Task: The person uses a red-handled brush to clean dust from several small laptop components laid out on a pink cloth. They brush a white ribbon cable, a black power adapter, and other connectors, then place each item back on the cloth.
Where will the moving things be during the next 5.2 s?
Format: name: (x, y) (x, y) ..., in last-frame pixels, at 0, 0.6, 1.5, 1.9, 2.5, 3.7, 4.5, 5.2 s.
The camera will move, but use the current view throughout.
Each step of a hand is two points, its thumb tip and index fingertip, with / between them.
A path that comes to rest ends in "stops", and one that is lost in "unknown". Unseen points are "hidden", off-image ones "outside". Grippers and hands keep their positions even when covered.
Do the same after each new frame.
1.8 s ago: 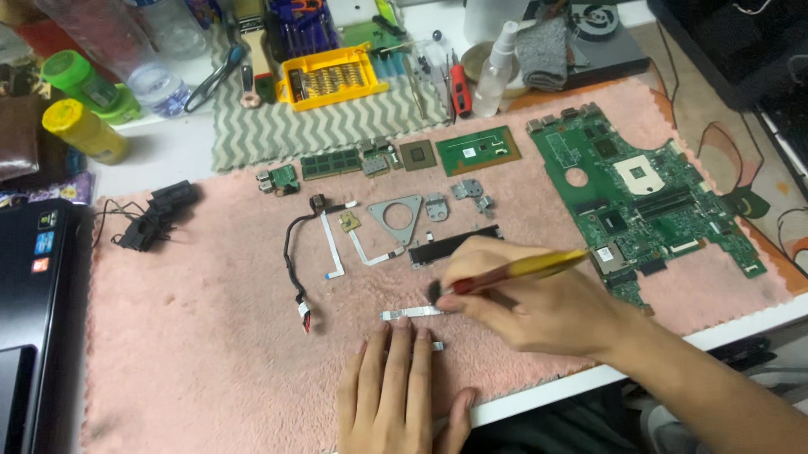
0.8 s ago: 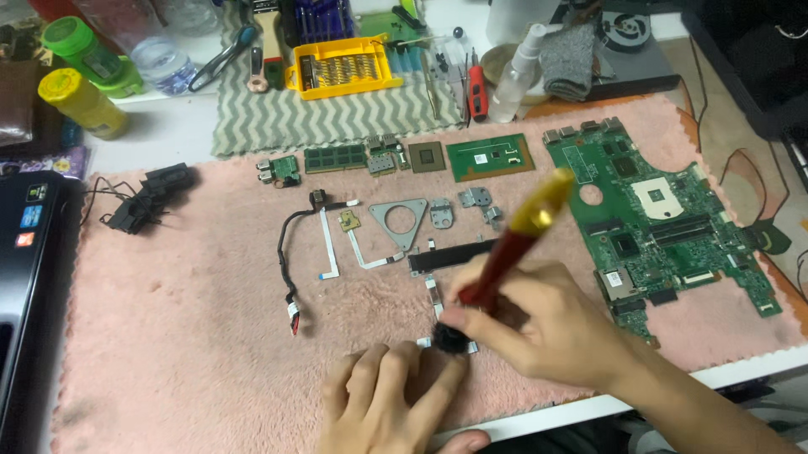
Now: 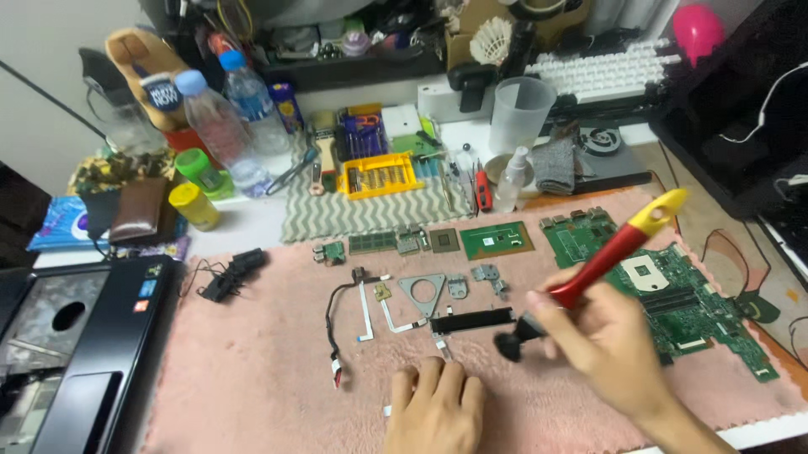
red-handled brush with gold tip: (588, 275) (686, 291) (614, 325) (633, 311) (568, 308) (388, 289) (590, 320) (532, 365)
short white ribbon cable with bent end: (442, 346) (529, 399) (505, 370) (354, 318) stops
long white ribbon cable with label: (389, 411) (389, 411) (389, 411) (389, 411) (389, 411) hidden (450, 411) (477, 408)
left hand: (465, 384)/(461, 400) (507, 386)/(502, 389) (512, 416)/(496, 371) (534, 444)/(493, 372) (534, 435)/(489, 374) (427, 412)/(411, 398) (454, 398)/(439, 369) (485, 421)/(468, 374)
right hand: (533, 310)/(533, 305) (617, 310)/(619, 303) (553, 355)/(545, 349) (559, 337)/(554, 329) (515, 323)/(516, 319) (362, 315)/(367, 310) (574, 339)/(556, 359) (502, 399)/(506, 407)

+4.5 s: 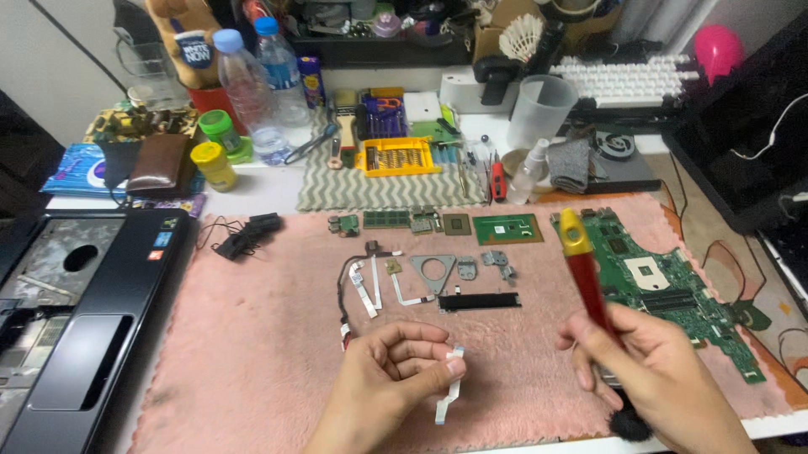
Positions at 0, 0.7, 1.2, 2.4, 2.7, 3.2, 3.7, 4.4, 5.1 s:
red-handled brush with gold tip: (593, 309) (535, 346) (535, 346) (554, 338) (562, 323) (541, 351) (574, 379) (534, 364) (525, 345)
long white ribbon cable with label: (451, 385) (478, 380) (478, 392) (477, 365) (484, 353) (476, 366) (492, 361) (477, 373) (480, 377)
left hand: (457, 370)/(444, 343) (488, 391)/(475, 347) (475, 401)/(473, 340) (457, 372)/(458, 344) (449, 361)/(446, 357) (454, 372)/(457, 366) (463, 378)/(463, 371) (453, 376)/(453, 381) (451, 384)/(454, 379)
right hand: (577, 326)/(556, 344) (504, 375)/(505, 384) (511, 373)/(514, 388) (529, 367)/(524, 369) (539, 351)/(528, 354) (503, 378)/(501, 367) (510, 364)/(525, 368) (507, 371)/(515, 366) (507, 369)/(508, 379)

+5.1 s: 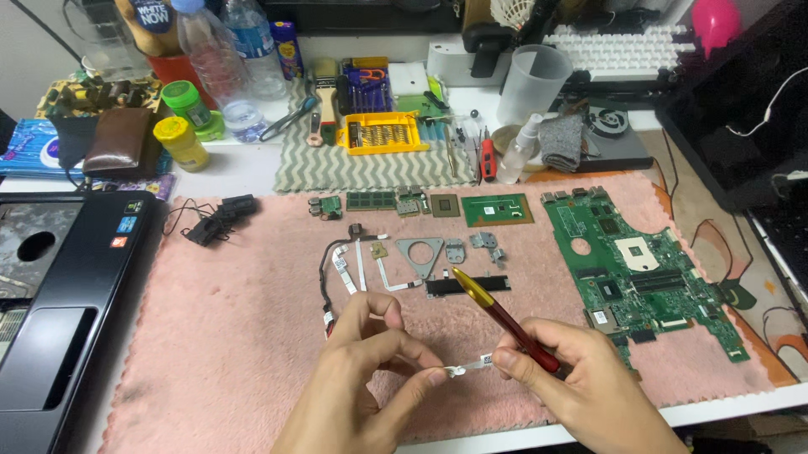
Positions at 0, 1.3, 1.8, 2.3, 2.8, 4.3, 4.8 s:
red-handled brush with gold tip: (515, 330) (517, 331) (521, 335) (574, 325) (545, 398) (542, 340) (552, 440)
long white ribbon cable with label: (470, 366) (475, 365) (494, 390) (490, 345) (483, 341) (489, 391) (504, 373)
left hand: (440, 376)/(443, 370) (441, 365)/(442, 360) (464, 406)/(423, 396) (448, 365)/(446, 344) (451, 357)/(450, 347) (474, 388)/(474, 382) (454, 369)/(466, 359)
right hand: (497, 356)/(498, 365) (495, 357)/(501, 375) (509, 374)/(523, 401) (529, 349)/(527, 355) (529, 364)/(524, 344) (495, 391)/(499, 409) (523, 390)/(501, 368)

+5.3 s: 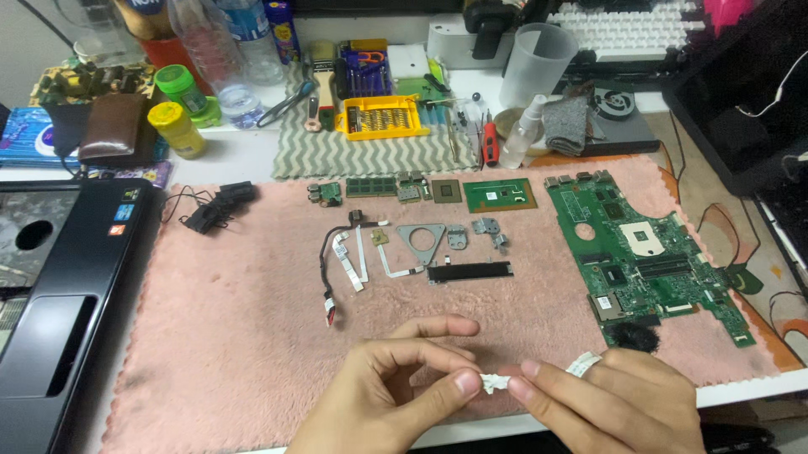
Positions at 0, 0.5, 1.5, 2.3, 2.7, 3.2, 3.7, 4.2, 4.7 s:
red-handled brush with gold tip: (603, 410) (599, 437) (582, 442) outside outside outside outside (556, 383) (550, 377)
long white ribbon cable with label: (511, 381) (503, 388) (495, 381) (506, 387) (496, 389) (489, 393) (480, 379) (484, 371) (483, 381)
left hand: (475, 385)/(479, 381) (470, 384)/(477, 383) (472, 375)/(465, 390) (471, 396)/(492, 397) (487, 409)/(494, 369) (489, 413)/(491, 387) (475, 388)/(488, 385) (477, 386)/(495, 371) (480, 382)/(483, 384)
right hand: (527, 381)/(516, 381) outside/(507, 388) outside/(499, 390) (588, 429)/(510, 388) (561, 425)/(500, 388) (564, 429)/(499, 392) (519, 407)/(492, 383) (492, 383)/(496, 375) (498, 391)/(504, 399)

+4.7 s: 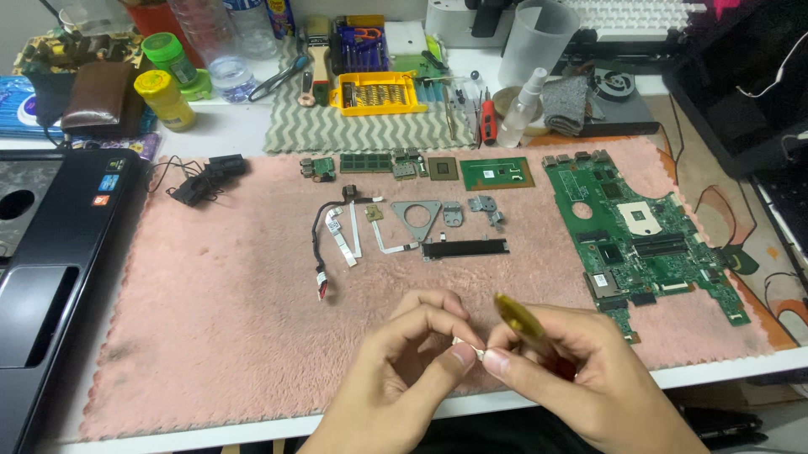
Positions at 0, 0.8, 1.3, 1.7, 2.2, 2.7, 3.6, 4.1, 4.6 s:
red-handled brush with gold tip: (543, 347) (523, 389) (525, 367) (535, 422) (538, 386) (538, 299) (555, 298) (518, 285) (604, 311)
long white ribbon cable with label: (475, 351) (464, 361) (457, 368) (501, 344) (479, 338) (465, 352) (425, 330) stops
left hand: (472, 349)/(475, 351) (471, 395)/(465, 386) (450, 352)/(473, 359) (456, 363)/(472, 365) (450, 356)/(453, 355) (426, 346)/(424, 353) (394, 370)/(401, 329) (386, 355)/(397, 332) (404, 395)/(404, 335)
right hand: (490, 361)/(497, 369) (476, 392)/(478, 388) (487, 375)/(469, 366) (532, 359)/(483, 349) (486, 361)/(486, 314) (500, 323)/(488, 263) (464, 339)/(455, 325) (458, 323)/(458, 314) (516, 328)/(512, 320)

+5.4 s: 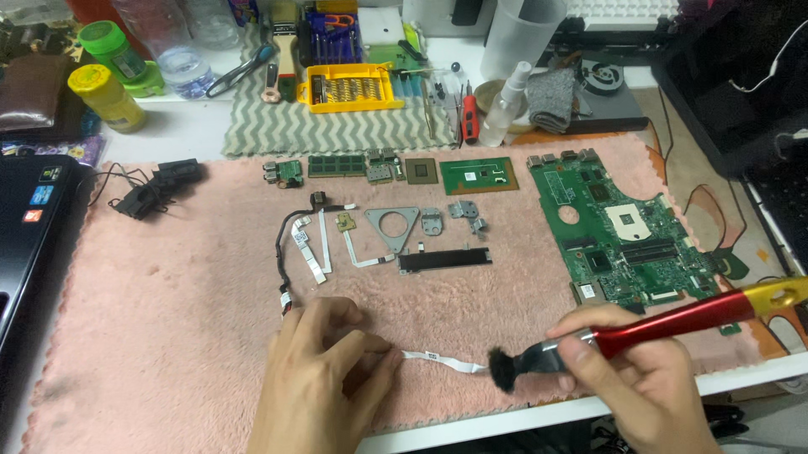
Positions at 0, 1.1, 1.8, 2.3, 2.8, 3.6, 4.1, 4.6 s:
red-handled brush with gold tip: (650, 330) (657, 329) (674, 323) (574, 363) (606, 393) (522, 227) (492, 302) (490, 296)
long white ribbon cable with label: (436, 358) (444, 357) (451, 358) (417, 368) (417, 368) (417, 368) (464, 377) (457, 334)
left hand: (396, 356)/(382, 353) (451, 381)/(444, 351) (437, 360)/(446, 353) (427, 414)/(404, 365) (431, 432)/(403, 363) (441, 404)/(403, 367) (468, 379)/(453, 375) (462, 340)/(451, 333)
right hand: (570, 346)/(549, 342) (569, 331)/(562, 324) (587, 319)/(577, 313) (479, 370)/(469, 367) (515, 380)/(510, 380) (485, 271)/(471, 286) (499, 331)/(495, 292) (507, 356)/(502, 340)

